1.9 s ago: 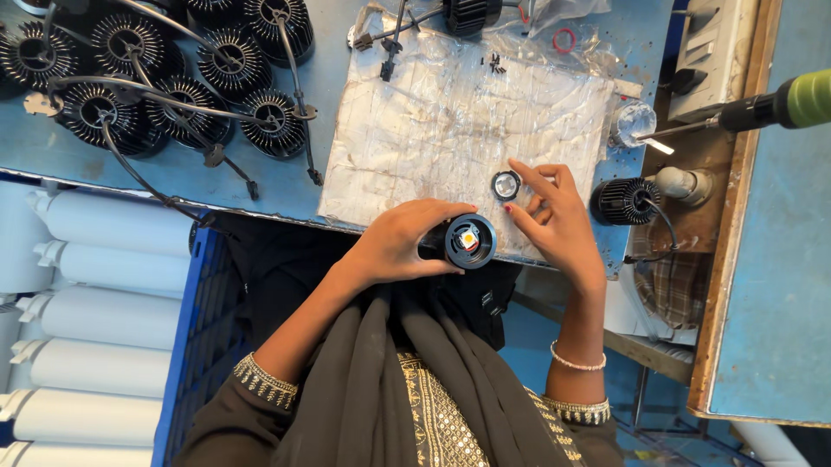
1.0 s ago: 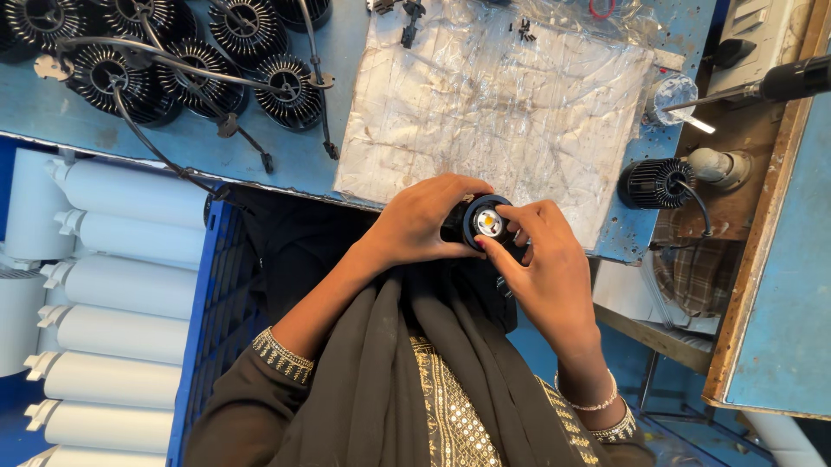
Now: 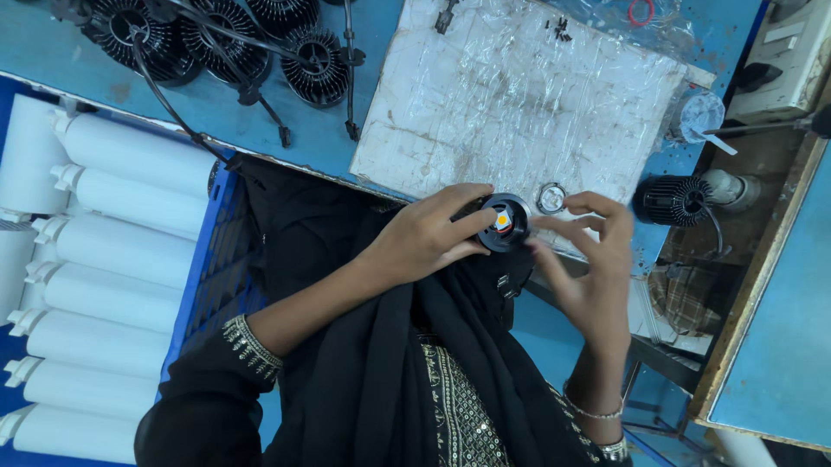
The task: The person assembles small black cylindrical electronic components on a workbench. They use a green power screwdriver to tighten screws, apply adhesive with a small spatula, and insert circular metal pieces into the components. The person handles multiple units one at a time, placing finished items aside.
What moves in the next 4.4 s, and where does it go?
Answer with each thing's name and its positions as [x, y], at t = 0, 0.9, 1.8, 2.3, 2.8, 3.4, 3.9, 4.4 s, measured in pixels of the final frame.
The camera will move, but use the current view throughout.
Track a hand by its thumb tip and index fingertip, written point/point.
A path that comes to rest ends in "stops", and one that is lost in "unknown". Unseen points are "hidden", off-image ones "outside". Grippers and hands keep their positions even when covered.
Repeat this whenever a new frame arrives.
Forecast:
small round white LED holder: [551, 198] [551, 198] [551, 198] [551, 198] [551, 198] [551, 198] [564, 206] [497, 227]
left hand: [484, 254]/[490, 212] [484, 224]/[496, 201] [475, 253]/[494, 203] [476, 255]/[499, 221] [475, 254]/[498, 221] [473, 256]/[499, 209] [473, 257]/[488, 192] [474, 253]/[489, 196]
right hand: [531, 244]/[541, 215] [501, 258]/[509, 219] [504, 265]/[516, 229] [507, 269]/[513, 237] [501, 267]/[511, 233] [569, 223]/[592, 197] [548, 227]/[573, 202] [486, 243]/[515, 223]

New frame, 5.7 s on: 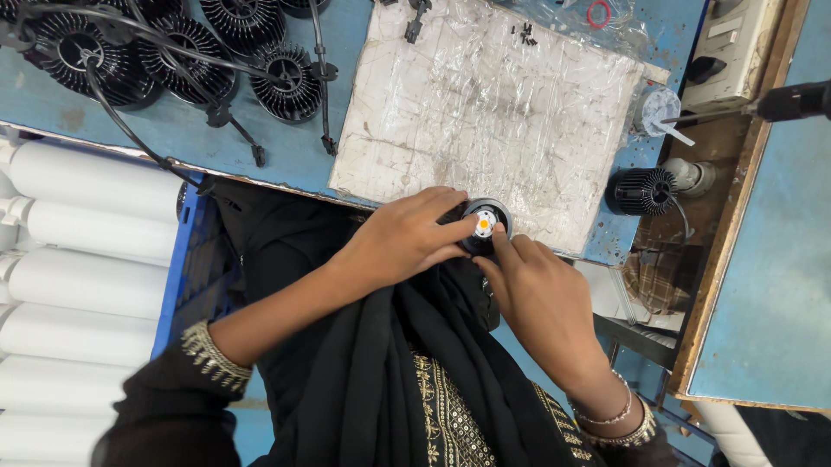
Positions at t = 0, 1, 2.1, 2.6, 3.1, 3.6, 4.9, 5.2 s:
left hand: [460, 256]/[473, 221] [452, 238]/[483, 217] [457, 250]/[485, 219] [459, 250]/[479, 228] [467, 251]/[489, 227] [468, 249]/[490, 224] [466, 246]/[488, 226] [464, 246]/[483, 225]
right hand: [481, 265]/[497, 230] [487, 260]/[501, 219] [487, 257]/[498, 222] [461, 253]/[507, 203] [491, 252]/[497, 209] [496, 250]/[501, 216] [511, 235]/[528, 190] [561, 72]/[560, 58]

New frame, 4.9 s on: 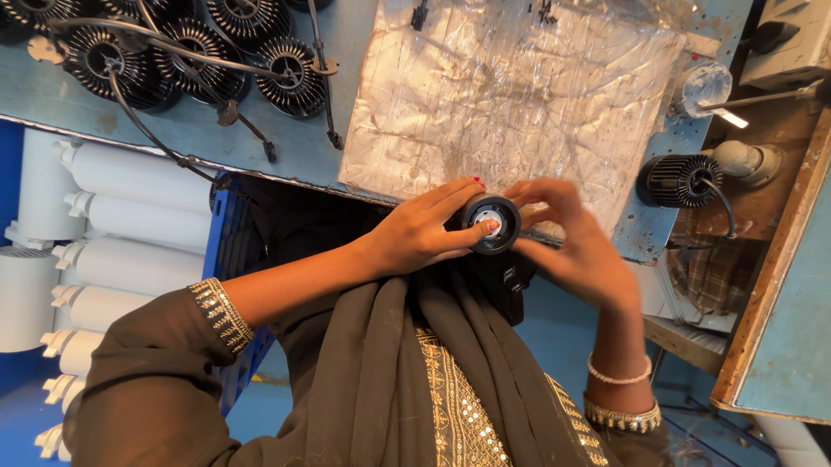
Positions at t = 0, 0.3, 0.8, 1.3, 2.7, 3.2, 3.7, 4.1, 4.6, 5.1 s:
green power screwdriver: [815, 91] [815, 91] [815, 91] [815, 91] [815, 91] [763, 295] [712, 310] [698, 309] [700, 307] [714, 298]
tiny black screw: hidden hidden [550, 30] [505, 231] hidden hidden hidden hidden hidden hidden
right hand: [518, 236]/[535, 189] [578, 55]/[577, 39] [552, 29]/[559, 27] [513, 232]/[513, 221] unknown

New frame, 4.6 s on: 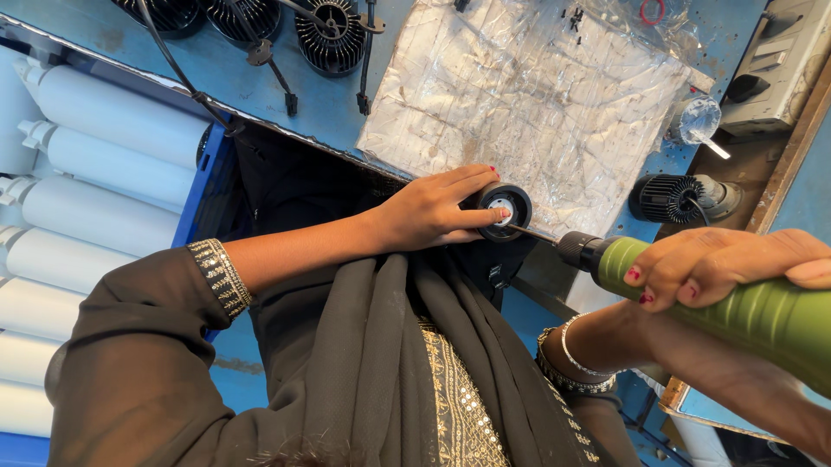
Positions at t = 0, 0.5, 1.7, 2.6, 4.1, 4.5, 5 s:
green power screwdriver: [721, 298] [718, 298] outside outside outside outside outside
right hand: [820, 275]/[741, 290] [745, 286]/[676, 274] [759, 146]/[779, 115] [571, 65]/[579, 43] [523, 216]/[522, 200] [543, 229]/[554, 212] outside

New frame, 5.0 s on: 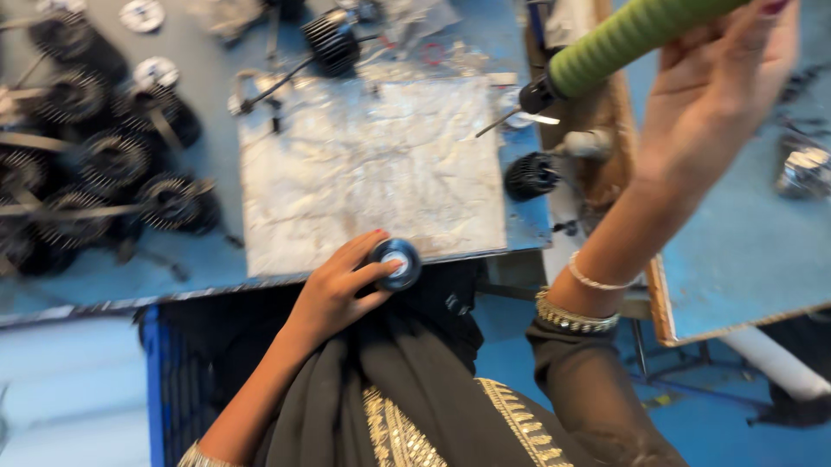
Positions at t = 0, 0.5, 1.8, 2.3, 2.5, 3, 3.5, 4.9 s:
black cylindrical LED housing: [395, 265] [390, 262] [383, 260] [381, 258] [379, 258] [378, 258] [380, 263] [381, 250]
small round white LED holder: [393, 265] [395, 260] [390, 258] [388, 256] [387, 256] [387, 256] [388, 257] [391, 236]
green power screwdriver: [623, 39] [567, 199] [532, 199] [516, 192] [519, 193] [511, 183] [513, 166] [621, 174]
left hand: [385, 293]/[395, 263] [389, 285]/[398, 257] [387, 284]/[397, 253] [387, 283]/[393, 252] [385, 282]/[394, 251] [387, 283]/[394, 251] [388, 284]/[392, 253] [387, 265]/[386, 193]
right hand: [787, 37]/outside [693, 207]/[577, 148] [664, 256]/[509, 191] [630, 250]/[488, 175] [659, 265]/[493, 183] [642, 261]/[482, 183] [616, 223]/[480, 174] [727, 133]/[655, 137]

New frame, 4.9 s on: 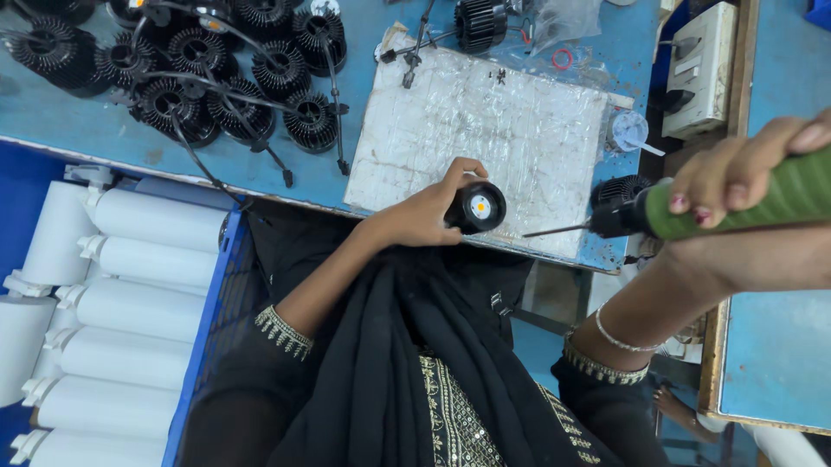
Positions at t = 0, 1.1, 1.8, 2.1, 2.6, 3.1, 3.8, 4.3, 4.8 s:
green power screwdriver: [734, 197] [792, 156] [802, 180] [805, 204] [799, 204] [792, 202] [745, 134] [740, 150] [740, 125]
tiny black screw: hidden hidden [512, 207] [514, 242] [510, 246] [509, 244] [498, 199] stops
left hand: [460, 239]/[482, 171] [492, 68]/[492, 66] [507, 207]/[507, 200] [507, 248]/[502, 230] [505, 252]/[501, 215] [504, 251]/[503, 215] [451, 199]/[503, 151] [470, 241]/[489, 166] [480, 242]/[474, 177]
right hand: outside/[781, 169] outside/[716, 157] outside/[752, 186] outside/[814, 189] outside/[791, 199] outside/[768, 203] outside/[689, 130] outside/[689, 135] outside/[670, 125]

